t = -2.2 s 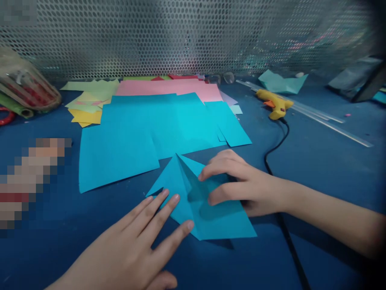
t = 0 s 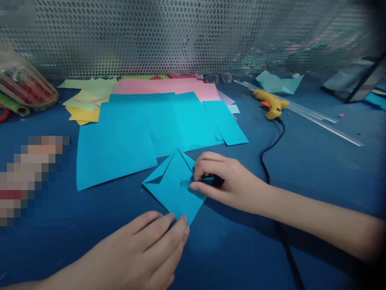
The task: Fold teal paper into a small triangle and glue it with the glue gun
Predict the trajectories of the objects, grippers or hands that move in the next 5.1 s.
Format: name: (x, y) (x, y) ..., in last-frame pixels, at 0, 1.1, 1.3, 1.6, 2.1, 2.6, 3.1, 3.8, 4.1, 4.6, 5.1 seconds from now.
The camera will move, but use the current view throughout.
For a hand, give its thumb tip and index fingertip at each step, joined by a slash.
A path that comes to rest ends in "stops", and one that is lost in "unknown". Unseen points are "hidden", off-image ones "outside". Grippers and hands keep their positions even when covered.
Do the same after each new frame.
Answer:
folded teal paper square: (178, 186) (178, 184) (179, 184) (178, 185) (178, 184) (179, 184) (180, 183) (172, 195) (173, 195) (163, 189) (172, 180)
left hand: (185, 265)/(189, 238) (158, 253)/(193, 230) (158, 253)/(196, 229) (160, 256)/(195, 231) (158, 254)/(195, 230) (158, 253)/(194, 232) (155, 260)/(196, 231) (181, 261)/(193, 247) (181, 259)/(186, 240) (158, 276)/(169, 262) (158, 228)/(173, 217)
right hand: (191, 184)/(200, 187) (192, 184)/(201, 187) (192, 183)/(192, 180) (188, 208)/(187, 183) (202, 191)/(195, 179) (212, 179)/(198, 175) (224, 177)/(199, 176) (211, 182)/(208, 205) (219, 196)/(203, 206) (207, 207)/(213, 219) (210, 191)/(200, 192)

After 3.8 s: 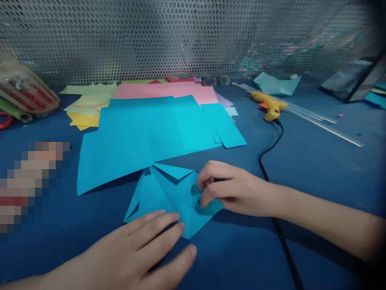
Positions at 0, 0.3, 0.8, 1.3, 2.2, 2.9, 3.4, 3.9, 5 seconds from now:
folded teal paper square: (170, 199) (171, 199) (162, 193) (170, 184) stops
left hand: (179, 266)/(191, 252) (179, 265)/(185, 245) (156, 282)/(168, 267) (156, 233)/(171, 221) (162, 243)/(191, 227) (167, 255)/(187, 222) (163, 236)/(189, 215) (167, 244)/(191, 218) (162, 248)/(179, 232)
right hand: (209, 186)/(206, 209) (217, 200)/(201, 211) (205, 211)/(211, 224) (208, 195)/(198, 196) (198, 199)/(193, 188) (193, 193)/(210, 195) (195, 196)/(212, 197) (193, 193)/(211, 195) (194, 187)/(212, 194)

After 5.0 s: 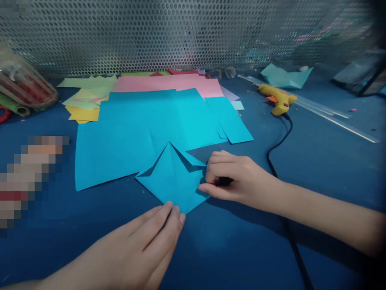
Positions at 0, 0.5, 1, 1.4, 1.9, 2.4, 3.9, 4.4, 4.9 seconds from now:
left hand: (166, 249)/(183, 230) (169, 249)/(177, 234) (170, 256)/(183, 233) (171, 242)/(178, 238) (158, 242)/(186, 227) (155, 246)/(177, 243) (161, 225)/(191, 210) (177, 232)/(195, 215) (173, 256)/(197, 232)
right hand: (199, 184)/(218, 191) (199, 185)/(219, 192) (200, 185)/(215, 193) (204, 188)/(214, 195) (206, 193)/(214, 195) (202, 185)/(215, 192) (198, 193)/(213, 192) (198, 189)/(217, 193) (200, 188)/(222, 189)

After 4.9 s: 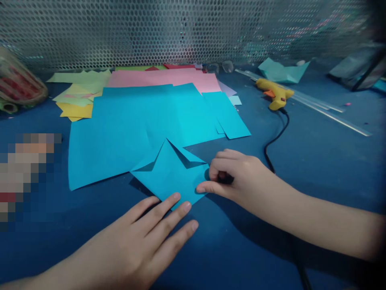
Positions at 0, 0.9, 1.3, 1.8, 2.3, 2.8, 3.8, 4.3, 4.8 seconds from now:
folded teal paper square: (171, 176) (171, 175) (170, 175) (171, 176) (171, 177) (170, 178) (199, 203) (199, 201) (196, 204)
left hand: (171, 254)/(195, 229) (172, 251)/(194, 233) (172, 257)/(192, 234) (169, 257)/(194, 233) (167, 282)/(185, 248) (160, 242)/(185, 232) (160, 236)/(178, 201) (164, 243)/(177, 198) (170, 241)/(168, 192)
right hand: (197, 184)/(220, 185) (201, 178)/(200, 180) (205, 206)/(196, 206) (220, 196)/(201, 200) (227, 188)/(216, 201) (207, 199)/(198, 190) (201, 234)/(167, 218) (213, 226)/(190, 231) (199, 188)/(188, 165)

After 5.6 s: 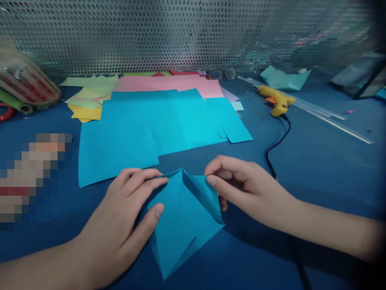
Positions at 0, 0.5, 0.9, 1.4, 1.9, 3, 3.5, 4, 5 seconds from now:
folded teal paper square: (183, 217) (183, 207) (184, 217) (183, 217) (184, 217) (186, 217) (189, 221) (190, 237) (188, 236)
left hand: (157, 199)/(169, 182) (167, 216)/(177, 181) (158, 221)/(180, 195) (160, 216)/(180, 191) (165, 219)/(183, 195) (171, 219)/(178, 199) (173, 227)/(182, 195) (176, 245)/(180, 204) (168, 243)/(180, 201)
right hand: (206, 177)/(208, 185) (203, 193)/(209, 206) (208, 184)/(190, 183) (202, 183)/(182, 171) (200, 183)/(183, 168) (201, 179)/(190, 161) (202, 176)/(193, 171) (208, 196)/(189, 196) (216, 195)/(190, 196)

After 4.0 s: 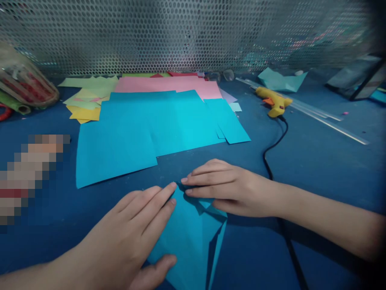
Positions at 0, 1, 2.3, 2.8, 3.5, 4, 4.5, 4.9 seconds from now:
left hand: (174, 246)/(178, 204) (166, 244)/(178, 202) (164, 245)/(177, 206) (164, 243)/(177, 205) (164, 247)/(177, 205) stops
right hand: (206, 196)/(186, 196) (213, 195)/(188, 197) (215, 196)/(193, 200) (216, 196)/(194, 202) (215, 197)/(193, 203) (216, 196)/(200, 205) (215, 197)/(197, 200) (209, 195)/(188, 191)

